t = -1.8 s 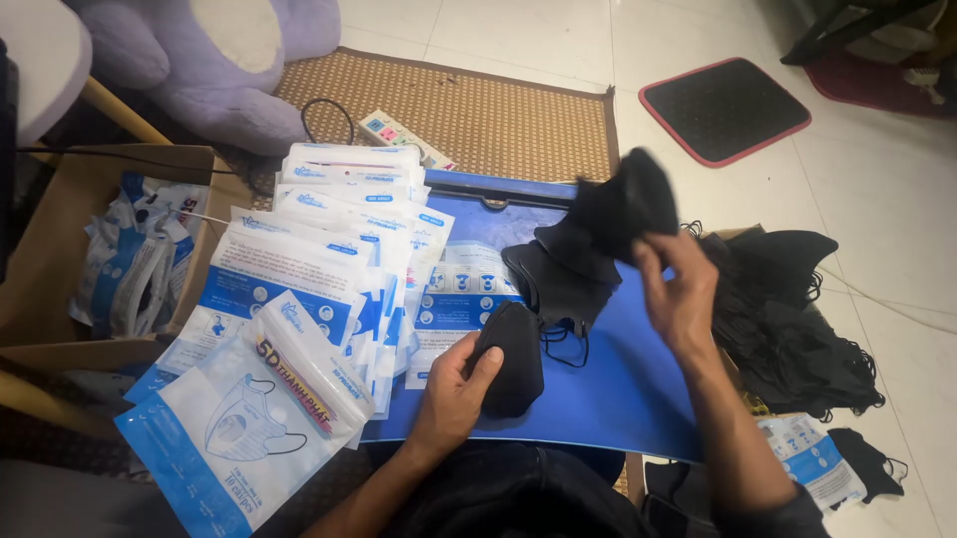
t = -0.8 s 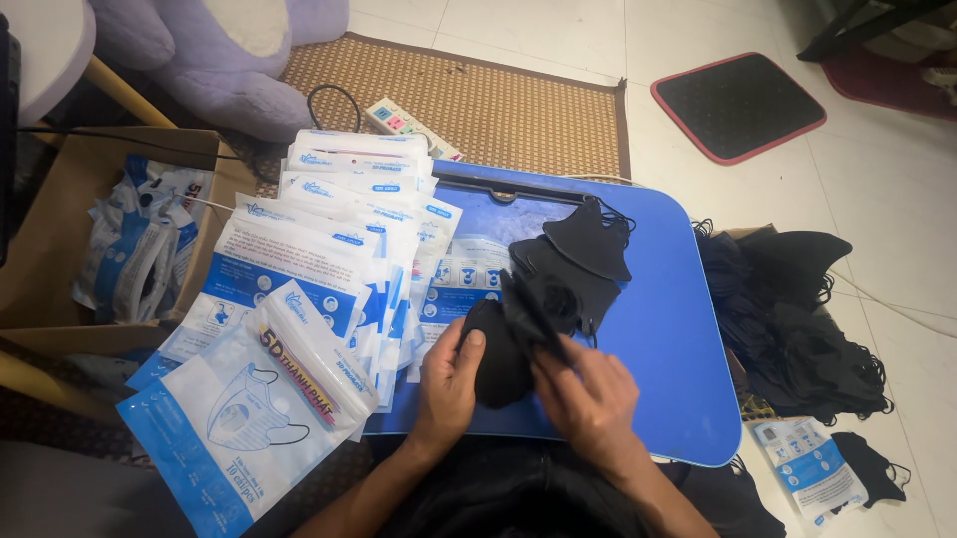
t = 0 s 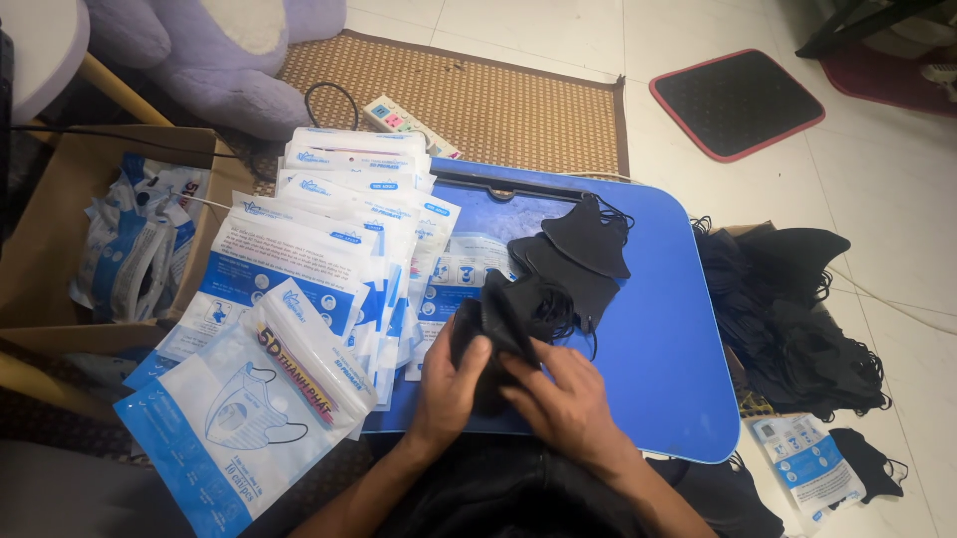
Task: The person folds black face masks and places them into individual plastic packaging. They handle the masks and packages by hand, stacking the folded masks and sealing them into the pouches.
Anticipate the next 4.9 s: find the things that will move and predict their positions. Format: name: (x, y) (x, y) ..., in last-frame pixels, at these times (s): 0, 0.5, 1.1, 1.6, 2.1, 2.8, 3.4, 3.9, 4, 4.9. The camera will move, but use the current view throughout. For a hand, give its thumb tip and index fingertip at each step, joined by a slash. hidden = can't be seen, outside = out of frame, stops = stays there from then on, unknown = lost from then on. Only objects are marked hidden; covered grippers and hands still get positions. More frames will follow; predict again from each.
stack of folded black face masks: (487, 347) (502, 336) (485, 325) (533, 389) (541, 396) (518, 365) (532, 412) (522, 369) (528, 371) (497, 364)
left hand: (483, 343)/(493, 322) (479, 350)/(496, 310) (466, 335)/(474, 323) (508, 387)/(517, 384) (516, 400)/(536, 382) (493, 360)/(494, 362) (521, 424)/(534, 418) (497, 364)/(509, 352) (503, 363)/(511, 343) (519, 381)/(499, 323)
right hand: (508, 389)/(509, 359) (517, 388)/(553, 322) (531, 395)/(515, 377) (575, 350)/(565, 302) (609, 396)/(547, 365) (636, 401)/(596, 357) (551, 415)/(521, 381) (600, 384)/(540, 364) (572, 417)/(549, 375) (529, 393)/(515, 350)

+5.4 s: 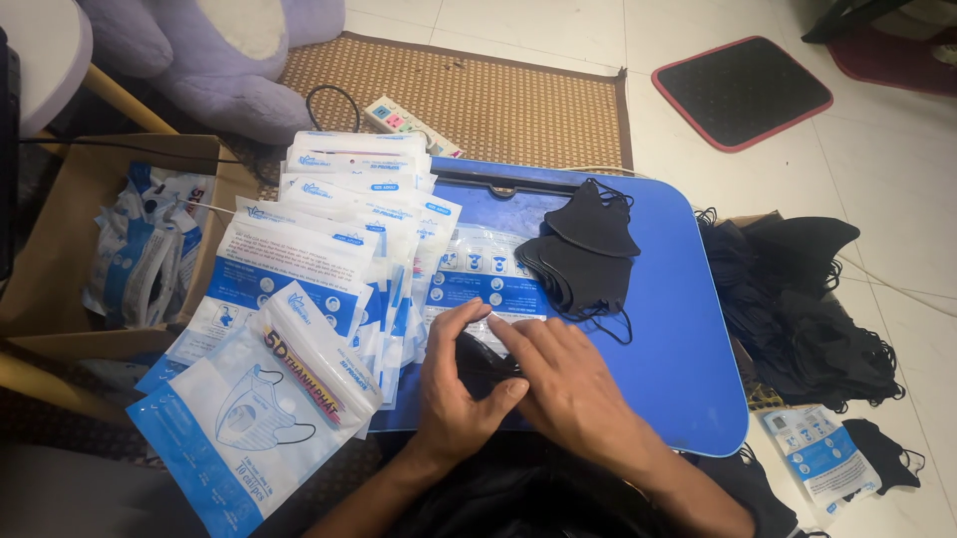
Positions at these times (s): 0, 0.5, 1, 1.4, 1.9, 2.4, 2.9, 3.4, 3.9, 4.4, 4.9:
stack of folded black face masks: (484, 366) (479, 348) (503, 348) (527, 356) (503, 317) (517, 318) (505, 339) (499, 332) (506, 338) stops
left hand: (525, 380)/(481, 303) (475, 360)/(468, 313) (508, 362)/(482, 303) (519, 369)/(519, 349) (488, 345)/(484, 314) (494, 352)/(511, 323) (503, 365)/(502, 299) (504, 364)/(496, 299) (491, 351)/(495, 299) (497, 351)/(497, 302) (502, 354)/(497, 301)
right hand: (510, 379)/(495, 318) (506, 377)/(494, 322) (527, 373)/(525, 345) (544, 375)/(540, 351) (523, 364)/(532, 326) (518, 373)/(518, 350) (513, 386)/(511, 341) (515, 390)/(508, 337) (528, 377)/(521, 327) (529, 384)/(539, 316) (515, 387)/(518, 332)

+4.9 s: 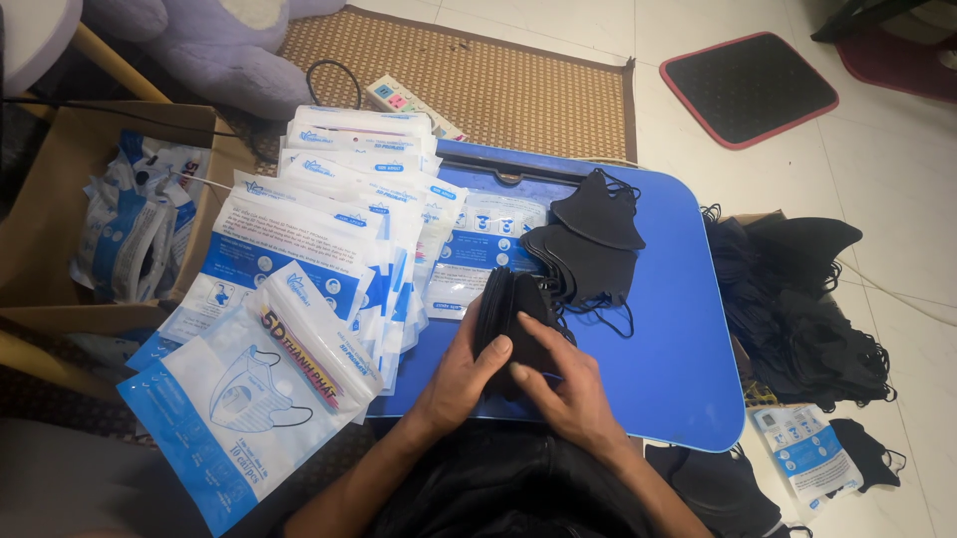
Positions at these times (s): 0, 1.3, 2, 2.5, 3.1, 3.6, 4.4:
left hand: (505, 341)/(500, 287) (510, 345)/(499, 286) (511, 343)/(500, 286) (508, 342)/(506, 292) (520, 364)/(511, 291) (503, 343)/(510, 293) (512, 350)/(507, 290)
right hand: (515, 375)/(520, 319) (509, 371)/(508, 327) (509, 373)/(510, 326) (525, 361)/(543, 301) (517, 378)/(540, 301) (528, 370)/(547, 299) (514, 380)/(532, 308)

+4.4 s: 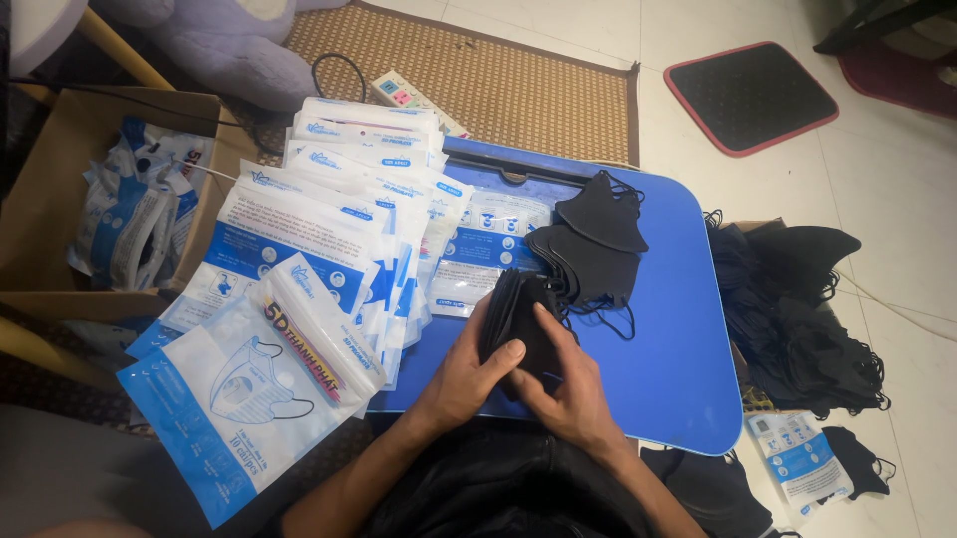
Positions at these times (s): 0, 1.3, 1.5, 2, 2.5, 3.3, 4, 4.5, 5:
left hand: (516, 349)/(512, 289) (503, 333)/(512, 287) (504, 337)/(513, 290) (507, 337)/(513, 291) (512, 340)/(514, 291) (517, 342)/(513, 290) (511, 341)/(510, 286) stops
right hand: (517, 379)/(537, 308) (503, 390)/(533, 306) (507, 387)/(532, 307) (507, 390)/(531, 308) (513, 383)/(532, 307) (510, 380)/(521, 325) stops

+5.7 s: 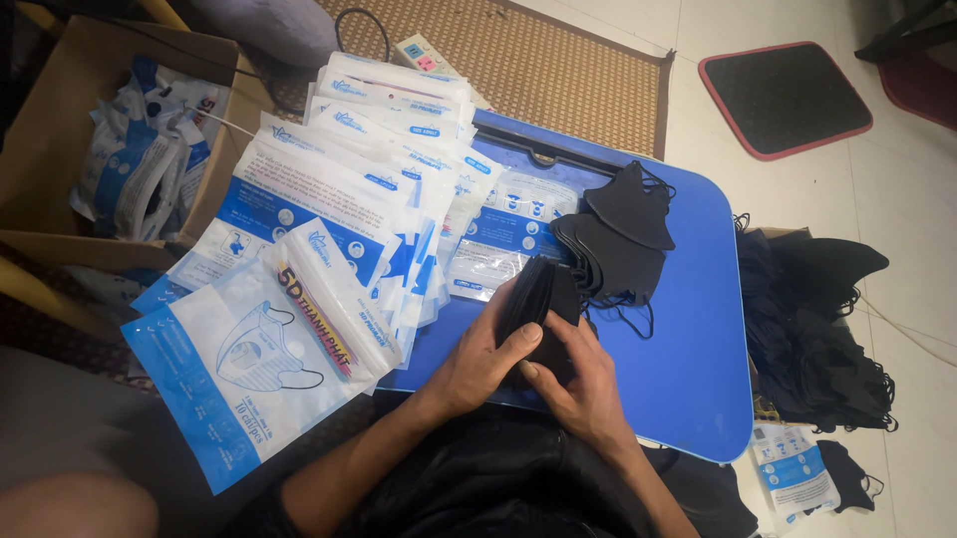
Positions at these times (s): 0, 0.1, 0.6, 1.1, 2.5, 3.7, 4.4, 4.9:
left hand: (533, 331)/(536, 275) (532, 331)/(537, 277) (532, 332)/(535, 274) (531, 332)/(535, 275) (530, 332)/(543, 287) (533, 347)/(541, 284) (529, 342)/(539, 284) (531, 337)/(517, 290)
right hand: (524, 372)/(538, 314) (525, 372)/(540, 315) (524, 372)/(541, 314) (525, 373)/(541, 315) (535, 362)/(555, 303) (527, 368)/(553, 298) (524, 371)/(553, 289) (523, 368)/(543, 288)

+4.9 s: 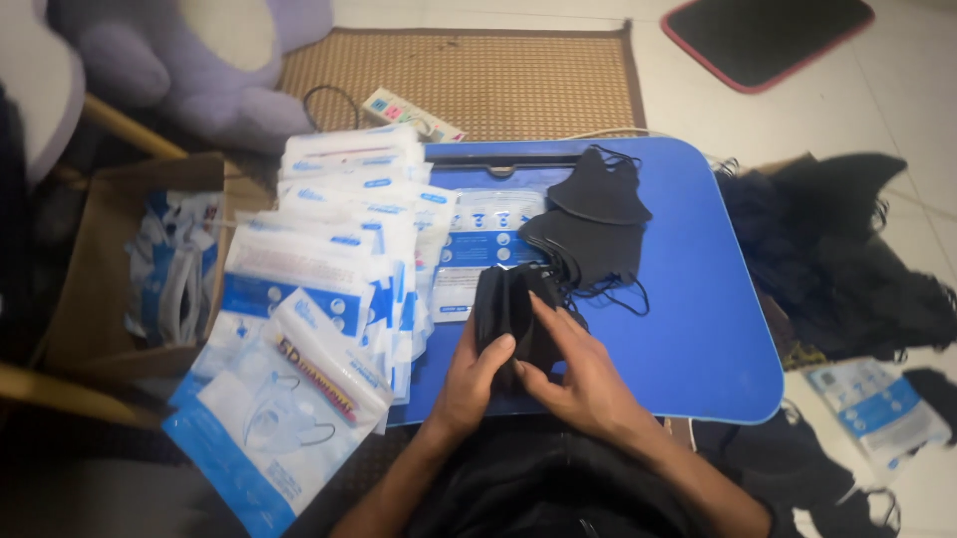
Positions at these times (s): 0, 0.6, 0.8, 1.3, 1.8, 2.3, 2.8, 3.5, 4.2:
stack of folded black face masks: (511, 315) (526, 315) (535, 316) (541, 317) (533, 319) stops
left hand: (519, 342)/(506, 298) (532, 336)/(520, 290) (535, 334)/(528, 290) (539, 329)/(530, 285) (541, 341)/(537, 294) (543, 341)/(533, 291) (533, 337)/(542, 300) (533, 333)/(540, 294) (531, 335)/(537, 292)
right hand: (515, 373)/(527, 293) (546, 362)/(563, 288) (557, 362)/(564, 304) (543, 371)/(569, 304) (558, 372)/(595, 290) (564, 373)/(591, 293) (571, 361)/(587, 292) (571, 358)/(584, 289) (573, 349)/(581, 291)

